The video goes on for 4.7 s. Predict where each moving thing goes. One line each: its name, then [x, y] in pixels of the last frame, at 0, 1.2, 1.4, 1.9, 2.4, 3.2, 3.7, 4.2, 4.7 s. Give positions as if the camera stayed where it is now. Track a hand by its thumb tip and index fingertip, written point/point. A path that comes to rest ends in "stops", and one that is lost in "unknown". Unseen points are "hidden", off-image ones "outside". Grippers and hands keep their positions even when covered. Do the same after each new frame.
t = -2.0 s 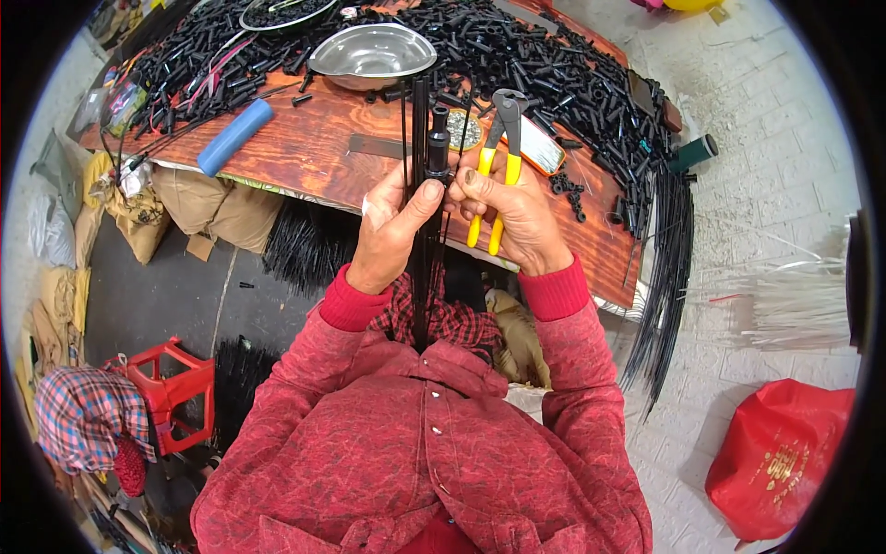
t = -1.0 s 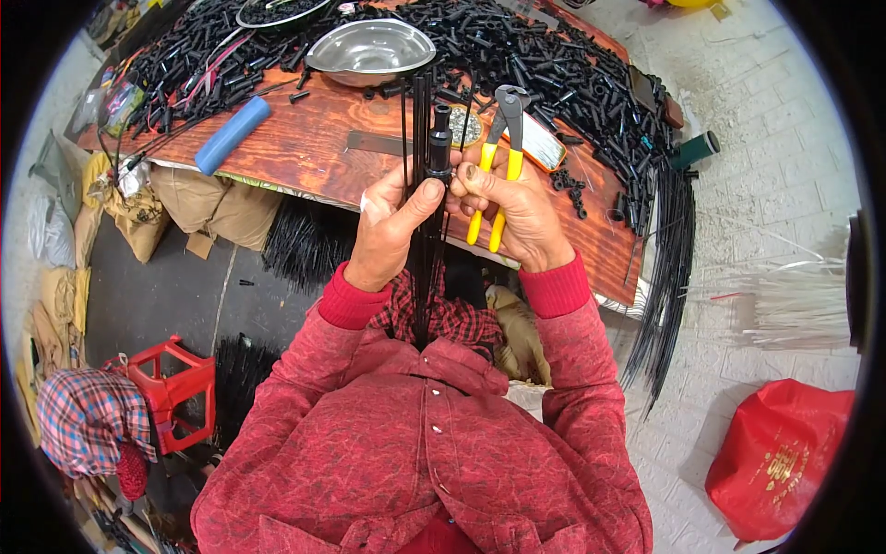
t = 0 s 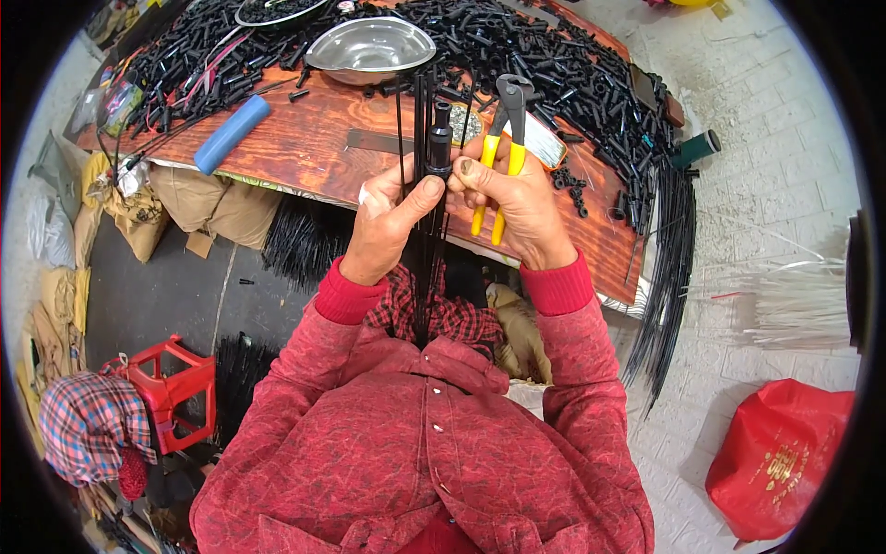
yellow-handled pliers: [504, 152] [496, 207] [496, 207] [502, 202] [506, 214] [506, 212] [485, 203] [504, 187] [501, 196]
left hand: [438, 178]/[452, 163] [426, 167]/[445, 152] [426, 168]/[444, 153] [434, 165]/[451, 154] [438, 171]/[455, 159] [435, 172]/[451, 158] [419, 166]/[435, 153] [412, 170]/[430, 161] [426, 180]/[441, 163]
right hand: [462, 161]/[461, 155] [474, 213]/[451, 196] [475, 215]/[454, 199] [494, 202]/[501, 189] [485, 216]/[472, 212] [483, 220]/[478, 239] [460, 201]/[462, 209] [480, 201]/[493, 209] [481, 208]/[499, 208]

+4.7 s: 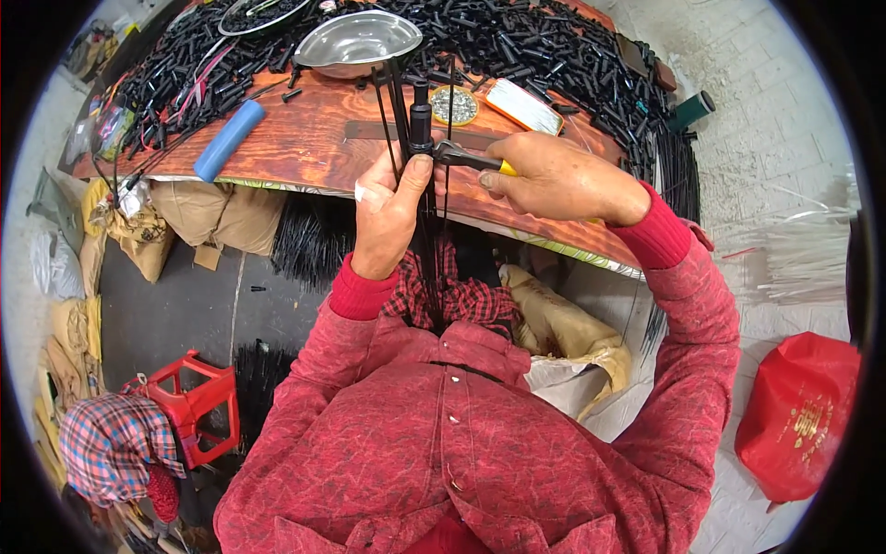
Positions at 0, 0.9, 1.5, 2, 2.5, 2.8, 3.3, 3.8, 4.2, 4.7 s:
yellow-handled pliers: [504, 168] [507, 183] [501, 184] [506, 198] [514, 200] [518, 202] [518, 202] [515, 193] [507, 190] [499, 190]
black umbrella rib assembly: [422, 206] [426, 206] [425, 207] [425, 208] [428, 210] [430, 210] [439, 212] [435, 210] [433, 208] [425, 209]
left hand: [429, 157]/[441, 141] [428, 160]/[442, 142] [427, 158]/[441, 142] [425, 161]/[442, 139] [426, 164]/[438, 138] [428, 164]/[442, 138] [449, 176]/[454, 151] [443, 170]/[449, 151] [442, 172]/[444, 155] [426, 175]/[438, 144]
right hand: [485, 180]/[503, 180] [491, 194]/[493, 206] [491, 190]/[506, 180] [484, 202]/[495, 215] [486, 200]/[498, 234] [486, 205]/[503, 234] [498, 208]/[487, 207] [497, 196]/[482, 189] [496, 196]/[505, 197] [507, 196]/[514, 180]

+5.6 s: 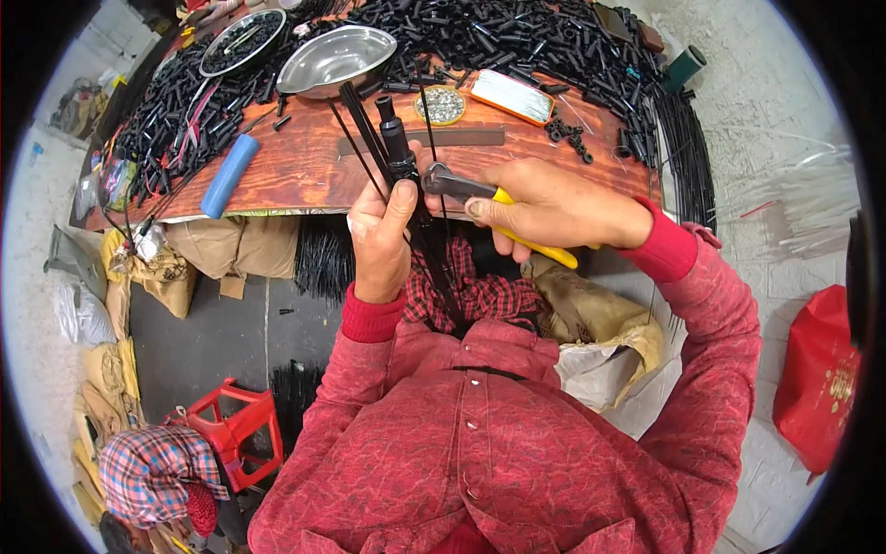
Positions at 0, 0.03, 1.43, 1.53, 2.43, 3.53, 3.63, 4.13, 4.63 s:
yellow-handled pliers: [498, 202] [500, 202] [472, 203] [467, 202] [524, 172] [530, 175] stops
black umbrella rib assembly: [414, 219] [415, 217] [406, 214] [401, 215] [391, 231] [453, 305] [532, 325] [515, 278] [507, 249]
left hand: [407, 181]/[414, 149] [409, 181]/[415, 149] [396, 176]/[396, 146] [388, 174]/[391, 147] [356, 194]/[379, 163] [308, 270]/[314, 255] [388, 280]/[396, 272] [476, 281]/[489, 277] [467, 304]/[486, 305]
right hand: [477, 201]/[483, 194] [476, 202]/[485, 204] [442, 204]/[457, 222] [439, 202]/[452, 219] [524, 179]/[533, 161] [489, 331]/[484, 302] [538, 331]/[525, 300] [521, 258]/[510, 252] [491, 249]/[480, 251]

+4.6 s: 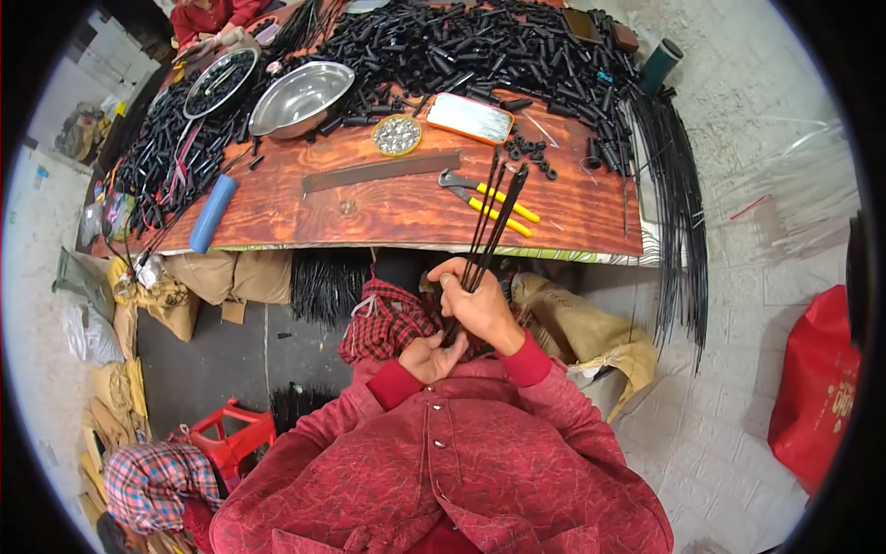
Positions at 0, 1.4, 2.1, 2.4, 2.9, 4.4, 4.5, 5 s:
black umbrella rib assembly: [472, 274] [414, 262] [414, 263] [412, 262] [410, 272] [407, 293] stops
left hand: [441, 329]/[459, 329] [404, 204]/[385, 151] [406, 216]/[393, 170] [409, 217]/[390, 167] [406, 227]/[395, 196] [392, 252]/[393, 239] stops
right hand: [446, 278]/[436, 280] [437, 209]/[427, 189] [414, 148]/[397, 157] [432, 180]/[410, 183] [418, 214]/[418, 207] [429, 201]/[418, 232] [430, 195]/[420, 230] [420, 251]/[423, 240]

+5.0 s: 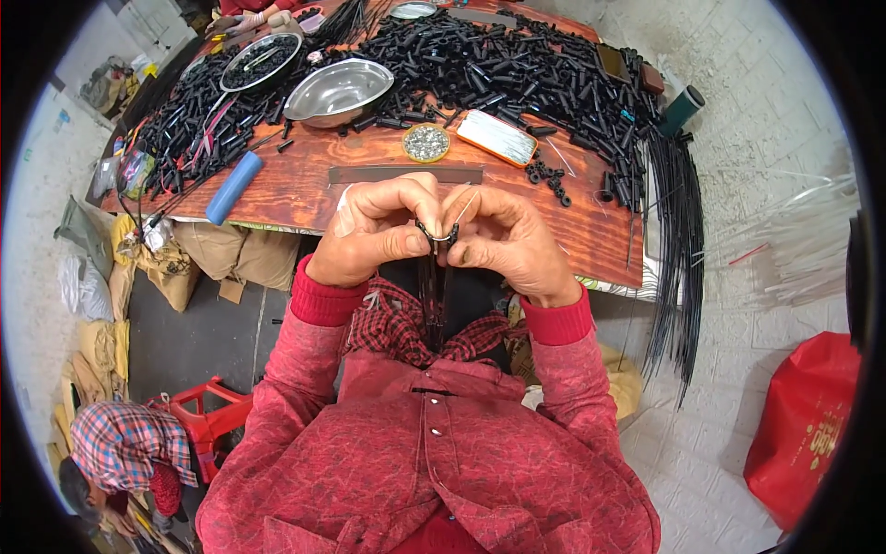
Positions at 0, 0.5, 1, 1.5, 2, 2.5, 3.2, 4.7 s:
black umbrella rib assembly: [435, 287] [433, 281] [429, 282] [432, 281] [430, 271] [418, 271] [425, 275] [486, 256]
left hand: [427, 247]/[430, 234] [430, 235]/[432, 223] [418, 238]/[422, 229] [421, 235]/[430, 223] [433, 218]/[437, 186] [429, 233]/[419, 199] [418, 247]/[399, 222] [485, 144]/[508, 142]
right hand: [450, 250]/[453, 241] [442, 238]/[444, 222] [443, 236]/[443, 230] [457, 225]/[446, 219] [438, 236]/[447, 210] [428, 247]/[432, 229] [411, 256]/[413, 238] [502, 221]/[490, 207]

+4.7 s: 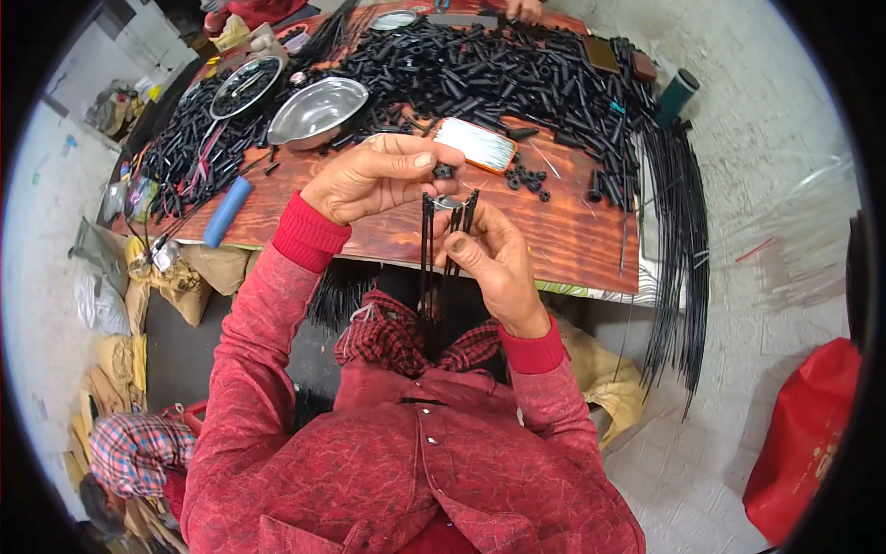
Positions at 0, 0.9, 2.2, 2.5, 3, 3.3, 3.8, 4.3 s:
black umbrella rib assembly: [438, 273] [383, 278] [390, 280] stops
small black plastic notched ring: [444, 172] [379, 194] [384, 199] [382, 209] [385, 203] [383, 199] [386, 198] [398, 202]
left hand: [424, 157]/[454, 151] [364, 183]/[378, 178] [367, 188]/[390, 166] [366, 195]/[387, 173] [365, 191]/[384, 172] [351, 214]/[380, 172] [368, 220]/[383, 166] [381, 223]/[389, 172]
right hand: [450, 236]/[442, 222] [387, 238]/[385, 220] [389, 237]/[387, 223] [392, 243]/[383, 231] [395, 239]/[389, 227] [393, 235]/[389, 226] [394, 234]/[391, 226] [400, 238]/[394, 224]

